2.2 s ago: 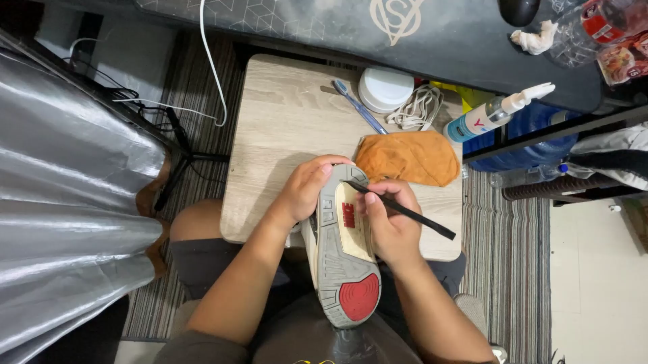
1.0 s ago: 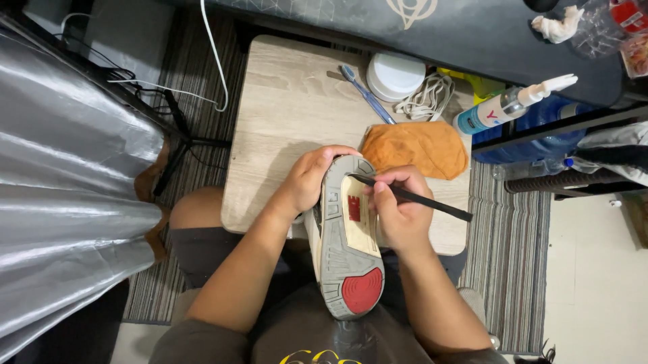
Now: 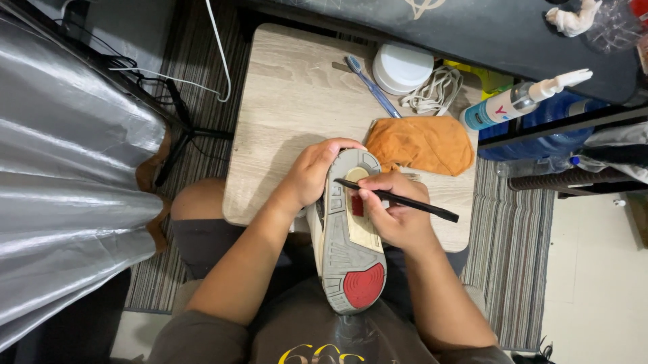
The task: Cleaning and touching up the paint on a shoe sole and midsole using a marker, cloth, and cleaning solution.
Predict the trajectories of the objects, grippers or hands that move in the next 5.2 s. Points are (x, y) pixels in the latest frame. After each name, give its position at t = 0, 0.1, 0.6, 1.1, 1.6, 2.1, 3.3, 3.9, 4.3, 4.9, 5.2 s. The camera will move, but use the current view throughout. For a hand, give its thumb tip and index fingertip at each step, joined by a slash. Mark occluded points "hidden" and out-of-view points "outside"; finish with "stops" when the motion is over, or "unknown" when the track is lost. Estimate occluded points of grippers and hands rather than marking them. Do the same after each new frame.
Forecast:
black marker pen: (399, 199) (401, 198) (405, 204) (408, 213) (373, 221) (392, 109) (429, 4) stops
orange cloth: (420, 146) (420, 146) (420, 146) (420, 146) (420, 146) (420, 146) (420, 146) (434, 166) (385, 175) (401, 167) (380, 164)
left hand: (335, 144)/(362, 145) (336, 144)/(364, 145) (335, 144)/(363, 144) (334, 143)/(361, 144) (332, 144)/(361, 145) (334, 145)/(362, 145) (332, 149)/(357, 149) (335, 146)/(363, 146) (336, 147)/(361, 146) (334, 148)/(359, 144) (335, 148)/(343, 169)
right hand: (364, 188)/(362, 186) (364, 187)/(363, 185) (368, 189)/(366, 185) (393, 195)/(367, 179) (351, 213)/(345, 193) (404, 111)/(405, 83) (432, 64)/(419, 57) (405, 180)/(420, 186) (383, 156)/(391, 158) (385, 174)/(386, 160) (346, 174)/(360, 137)

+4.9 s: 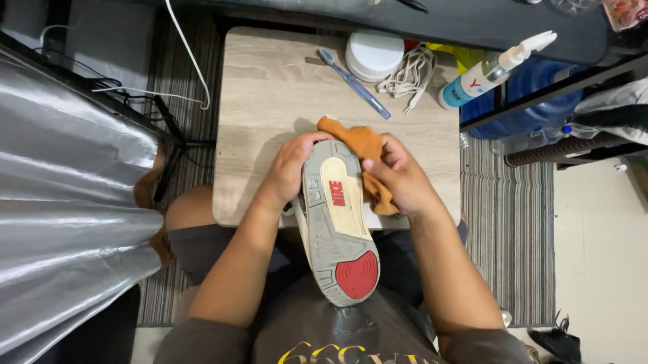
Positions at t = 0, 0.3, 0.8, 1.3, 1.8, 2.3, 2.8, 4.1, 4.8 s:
orange cloth: (364, 150) (343, 149) (306, 166) (329, 124) (291, 141) (310, 150) (311, 145) (308, 123) (360, 128)
left hand: (309, 141)/(335, 136) (310, 142)/(322, 161) (302, 137)/(326, 128) (300, 134)/(343, 139) (300, 135)/(331, 142) (301, 134)/(324, 142) (304, 141)/(324, 147) (297, 129)/(290, 120) (321, 175)/(301, 133)
right hand: (364, 162)/(364, 148) (324, 165)/(335, 128) (302, 167)/(290, 145) (344, 93)/(332, 100) (289, 123)/(300, 128) (277, 147)/(289, 145) (280, 152)/(296, 155) (352, 117)/(352, 108) (392, 143)/(389, 129)

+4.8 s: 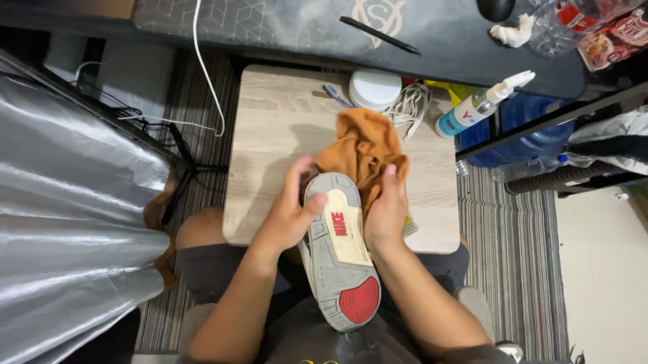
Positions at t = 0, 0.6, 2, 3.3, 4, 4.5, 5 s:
sneaker with grey and red sole: (339, 251) (332, 256) (304, 249) (312, 259) (315, 260) stops
orange cloth: (364, 154) (325, 186) (291, 180) (388, 146) (353, 181) (354, 196) (356, 203)
left hand: (328, 195)/(310, 157) (304, 168)/(312, 147) (280, 185)/(284, 178) (318, 157)/(336, 172) (314, 159)/(341, 179) (323, 158)/(348, 176) (323, 160)/(346, 175)
right hand: (393, 167)/(391, 155) (339, 196)/(340, 161) (328, 199)/(318, 185) (389, 157)/(421, 110) (345, 181)/(349, 170) (365, 220)/(346, 209) (362, 218)/(346, 207)

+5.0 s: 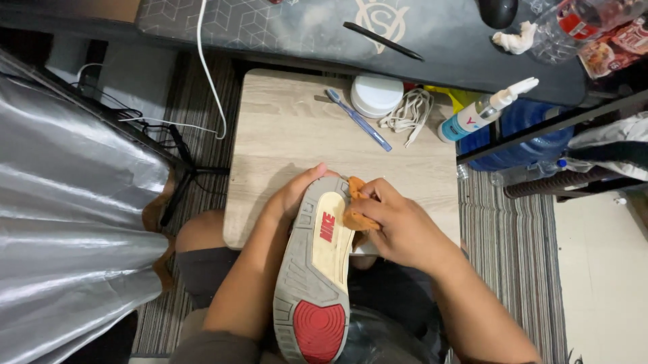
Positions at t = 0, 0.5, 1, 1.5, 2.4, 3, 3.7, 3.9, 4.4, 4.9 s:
orange cloth: (357, 208) (355, 212) (357, 212) (377, 175) (369, 175) (375, 178) (366, 179) (367, 182) (364, 173) (363, 173)
right hand: (364, 223)/(348, 213) (362, 230)/(352, 211) (363, 225)/(353, 212) (383, 185)/(403, 195) (377, 200)/(379, 193) (396, 198)/(403, 165) (373, 221)/(374, 219) (374, 214)/(370, 214) (353, 208)/(348, 204) (359, 210)/(353, 209)

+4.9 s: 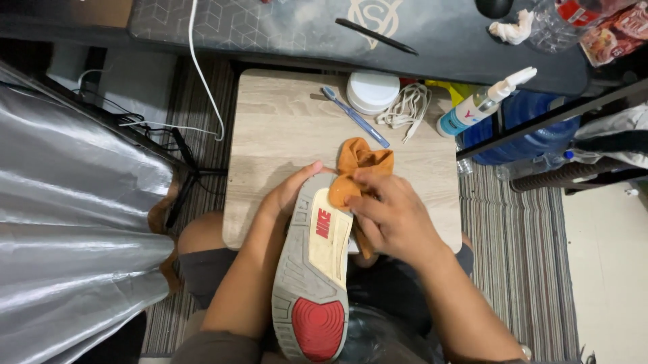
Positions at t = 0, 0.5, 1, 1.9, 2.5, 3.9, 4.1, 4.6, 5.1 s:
left hand: (322, 164)/(347, 178) (323, 161)/(345, 176) (322, 161)/(344, 175) (324, 160)/(345, 175) (326, 160)/(346, 175) (326, 161)/(345, 178) (322, 159)/(343, 176) (301, 157)/(326, 173) (308, 162)/(314, 180)
right hand: (356, 207)/(349, 206) (341, 210)/(332, 207) (351, 209)/(341, 209) (351, 214)/(338, 213) (353, 217)/(342, 213) (344, 210)/(343, 209) (330, 206)/(333, 198) (328, 194)/(333, 187) (336, 206)/(340, 204)

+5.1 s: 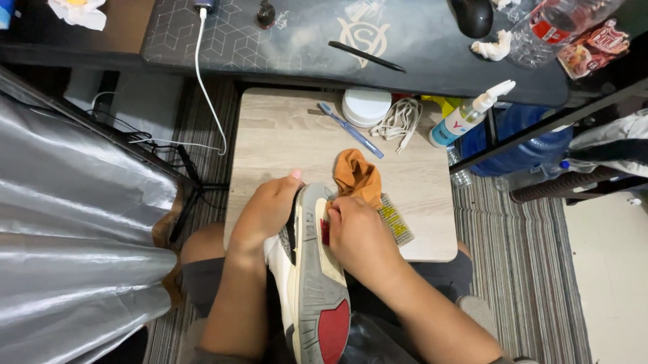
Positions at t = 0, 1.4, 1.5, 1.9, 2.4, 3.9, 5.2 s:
sneaker with grey and red sole: (312, 275) (319, 283) stops
left hand: (303, 171)/(310, 189) (314, 181)/(318, 193) (316, 180)/(320, 193) (318, 181)/(325, 191) (321, 182)/(330, 186) (317, 184)/(320, 206) (322, 186)/(327, 199)
right hand: (331, 213)/(335, 211) (339, 221)/(330, 223) (339, 225)/(330, 227) (342, 238)/(333, 242) (347, 216)/(333, 216) (337, 221)/(340, 215) (340, 255)/(329, 254)

